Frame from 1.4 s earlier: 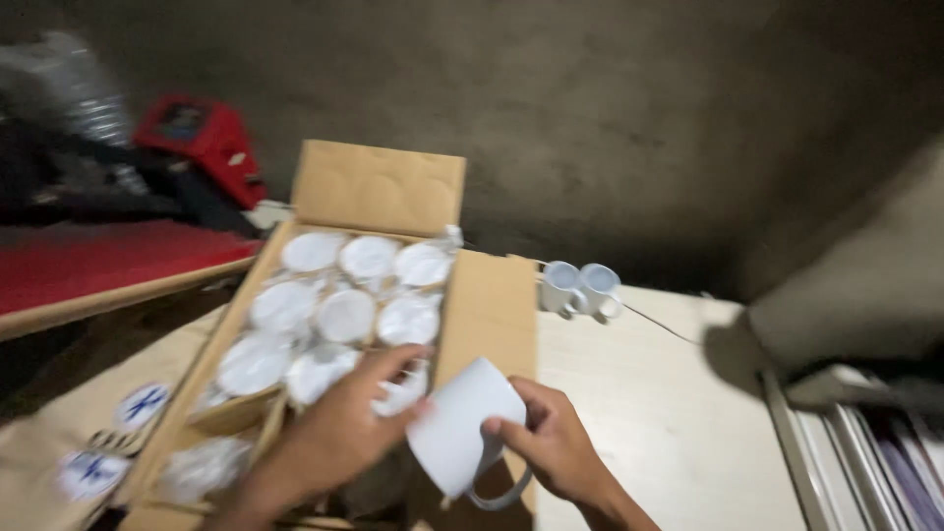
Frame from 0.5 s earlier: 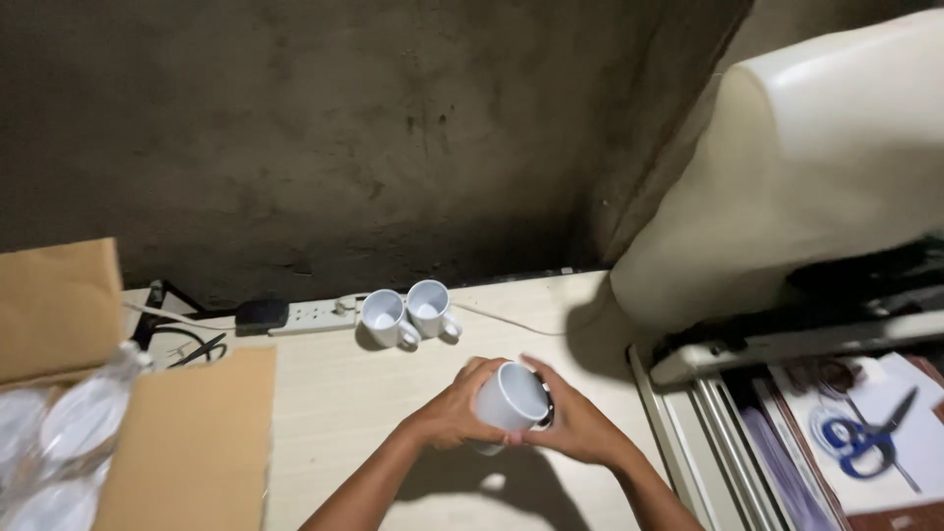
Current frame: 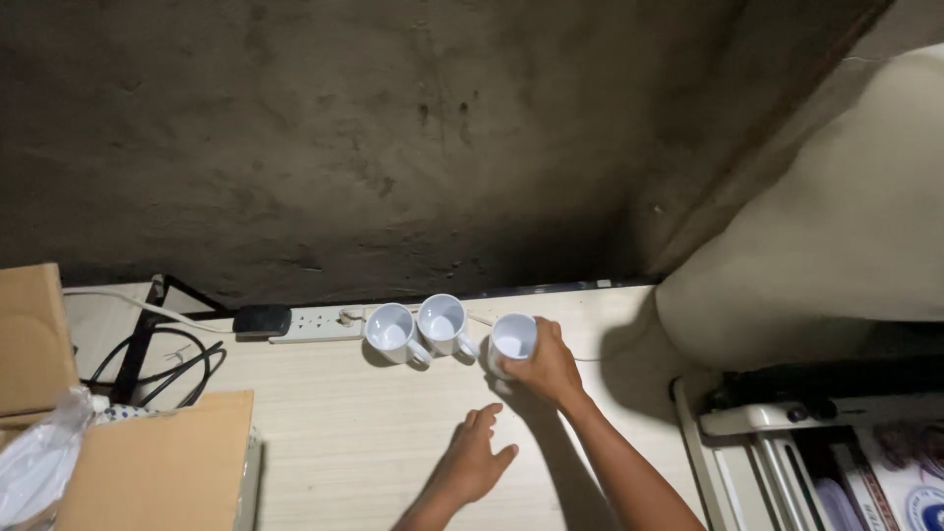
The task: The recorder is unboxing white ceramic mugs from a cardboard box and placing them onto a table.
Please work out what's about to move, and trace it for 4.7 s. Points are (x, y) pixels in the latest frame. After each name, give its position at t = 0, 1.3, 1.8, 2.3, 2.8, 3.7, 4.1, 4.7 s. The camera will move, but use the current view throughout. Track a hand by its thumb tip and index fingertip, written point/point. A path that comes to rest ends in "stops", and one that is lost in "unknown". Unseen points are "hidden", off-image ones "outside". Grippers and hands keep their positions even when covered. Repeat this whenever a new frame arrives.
white ceramic mug: (512, 345) (494, 314) (508, 325) (519, 324) (519, 324) (475, 334) stops
left hand: (514, 451)/(498, 408) (409, 349)/(408, 329) (402, 350)/(396, 337) (401, 355)/(396, 342) (396, 347)/(400, 338) (441, 359)/(425, 348) (440, 357)/(423, 346) (430, 358)/(421, 341)
right hand: (500, 363)/(535, 318) (493, 340)/(512, 300) (529, 341)/(529, 297) (454, 323)/(445, 329) (454, 336)/(444, 333) (491, 323)/(457, 310) (477, 359)/(483, 296) (456, 359)/(494, 304)

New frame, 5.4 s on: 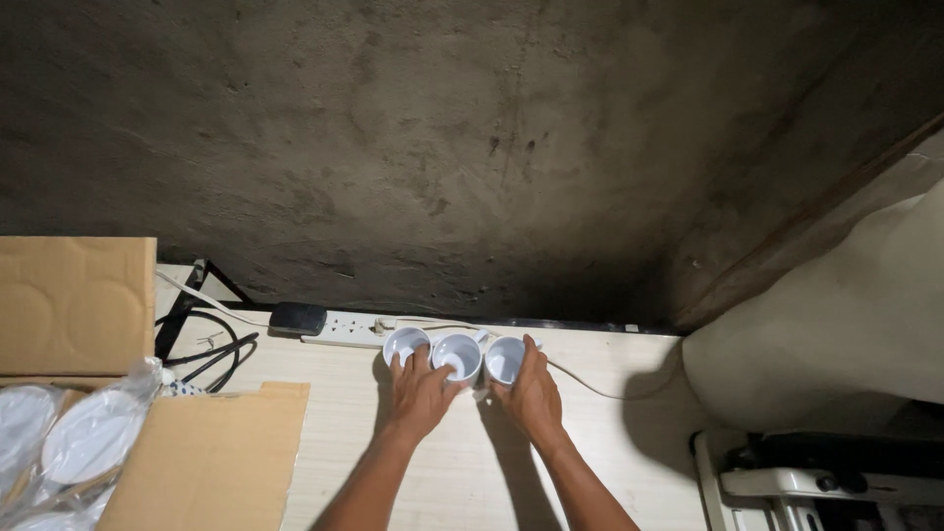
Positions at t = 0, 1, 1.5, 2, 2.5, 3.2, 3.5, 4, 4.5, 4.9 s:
left hand: (461, 389)/(453, 364) (456, 389)/(447, 376) (454, 388)/(448, 376) (461, 383)/(453, 356) (339, 492)/(338, 447) outside outside outside outside outside
right hand: (487, 386)/(532, 333) (480, 387)/(528, 334) (490, 392)/(525, 331) (495, 431)/(530, 395) outside/(363, 497) outside outside outside outside outside

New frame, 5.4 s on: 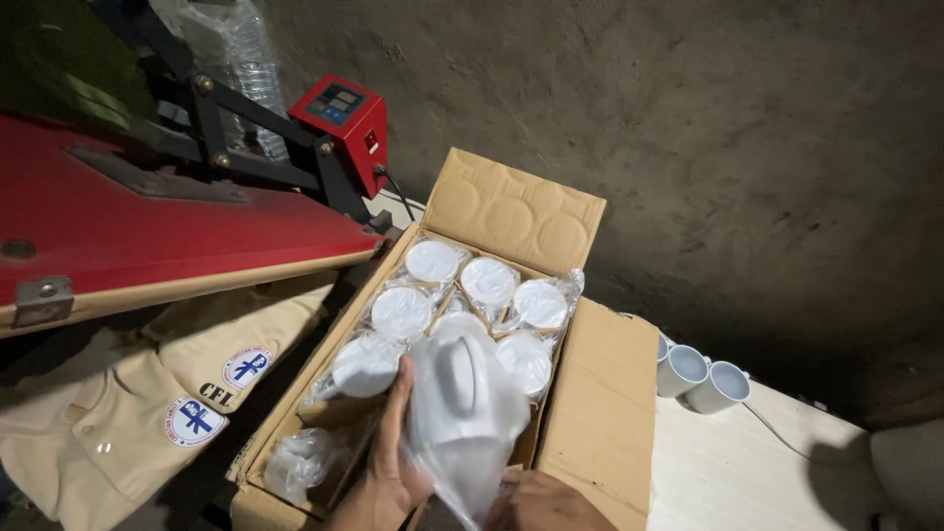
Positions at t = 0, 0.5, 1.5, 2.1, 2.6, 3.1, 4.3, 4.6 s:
white ceramic mug: (460, 391) (479, 433) (578, 382) (560, 446) outside outside (752, 416) (751, 418)
clear plastic bag: (465, 420) (477, 458) (501, 436) (480, 448) (461, 459) stops
left hand: (395, 360)/(446, 364) (437, 391)/(464, 356) (517, 467)/(513, 456) (548, 457)/(540, 379) outside/(687, 478) outside/(715, 491) (811, 460)/(797, 432) (692, 444)/(681, 410)
right hand: (537, 473)/(516, 480) (511, 400)/(531, 430) (669, 399)/(646, 428) (649, 428)/(635, 462) outside/(774, 528) outside/(793, 499) (753, 439)/(765, 389) (746, 435)/(766, 387)

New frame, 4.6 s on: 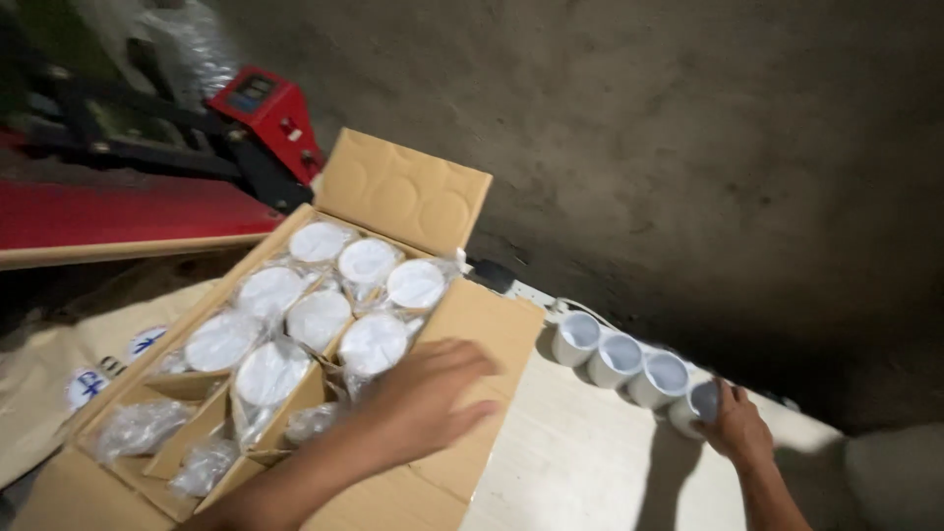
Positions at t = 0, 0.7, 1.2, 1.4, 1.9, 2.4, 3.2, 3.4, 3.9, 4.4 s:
white ceramic mug: (271, 373) (271, 373) (271, 373) (271, 373) (269, 373) (269, 380) (281, 364) (267, 371) (234, 358) (241, 379)
clear plastic bag: (268, 383) (268, 383) (268, 383) (268, 383) (259, 373) (246, 382) (280, 361) (272, 381) (226, 356) (235, 402)
left hand: (494, 410)/(493, 375) (541, 444)/(554, 407) (384, 371)/(378, 347) (245, 344)/(250, 330) (219, 328)/(228, 318) (198, 324)/(214, 312) (193, 330)/(284, 321) (191, 330)/(285, 329) (170, 340)/(271, 335) (186, 359)/(276, 340)
right hand: (688, 425)/(717, 374) (688, 424)/(712, 375) (567, 387)/(587, 334) (382, 426)/(381, 397) (260, 412)/(284, 347) (272, 400)/(266, 335) (316, 364)/(301, 359) (309, 378)/(322, 365) (266, 377)/(274, 372) (286, 378)/(303, 358)

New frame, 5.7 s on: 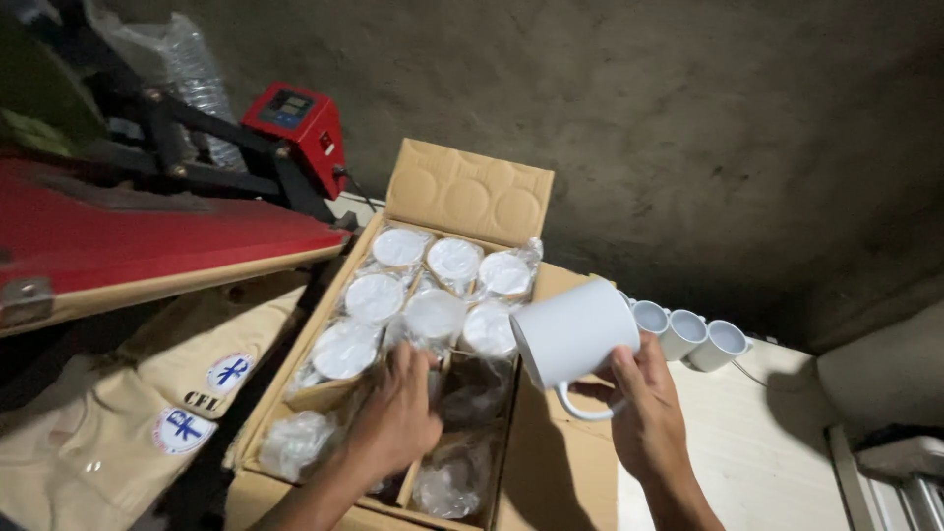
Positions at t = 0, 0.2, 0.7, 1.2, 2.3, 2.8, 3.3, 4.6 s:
white ceramic mug: (574, 335) (610, 366) (678, 441) (793, 463) (764, 362) (763, 372) stops
white ceramic mug: (345, 350) (345, 350) (345, 350) (345, 350) (345, 350) (345, 350) (360, 357) (402, 322)
clear plastic bag: (419, 333) (413, 365) (414, 391) stops
clear plastic bag: (341, 354) (341, 354) (341, 354) (341, 354) (341, 354) (361, 350) (360, 357) (408, 311)
left hand: (422, 408)/(431, 361) (424, 400)/(434, 380) (600, 413)/(589, 351) (779, 511)/(777, 423) (721, 375)/(711, 356) (359, 350)/(352, 331) (341, 357)/(347, 339) (324, 337)/(340, 304)
right hand: (625, 348)/(608, 333) (662, 382)/(643, 358) (730, 466)/(699, 437) (803, 501)/(802, 422) (755, 378)/(771, 338) (679, 367)/(679, 331) (384, 383)/(370, 348) (425, 313)/(408, 303)

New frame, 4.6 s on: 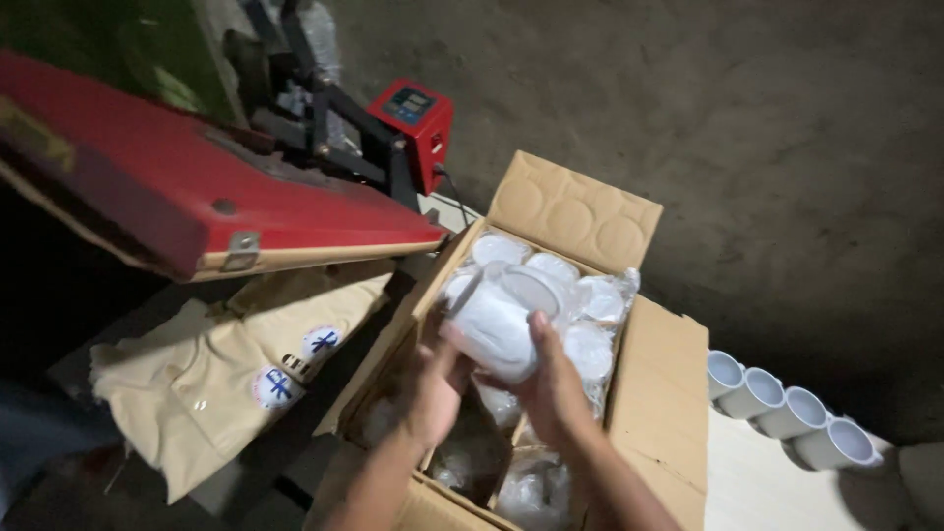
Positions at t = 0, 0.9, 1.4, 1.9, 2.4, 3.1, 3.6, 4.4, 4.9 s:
white ceramic mug: (501, 323) (509, 359) (499, 350) (504, 361) (540, 392) (554, 350) (580, 357) outside outside
clear plastic bag: (512, 314) (511, 362) (502, 359) (507, 385) (541, 396) (485, 322) (449, 349) hidden hidden
left hand: (438, 324)/(445, 295) (450, 326)/(504, 322) (442, 331)/(478, 318) (445, 334)/(497, 331) (497, 350)/(536, 346) (489, 352)/(494, 328) (444, 371)/(463, 330) outside/(883, 516) outside/(888, 508)
right hand: (535, 319)/(509, 306) (568, 374)/(575, 349) (544, 420)/(545, 421) (526, 438)/(531, 431) (557, 397)/(581, 355) (588, 372)/(546, 349) (634, 380)/(579, 362) outside outside

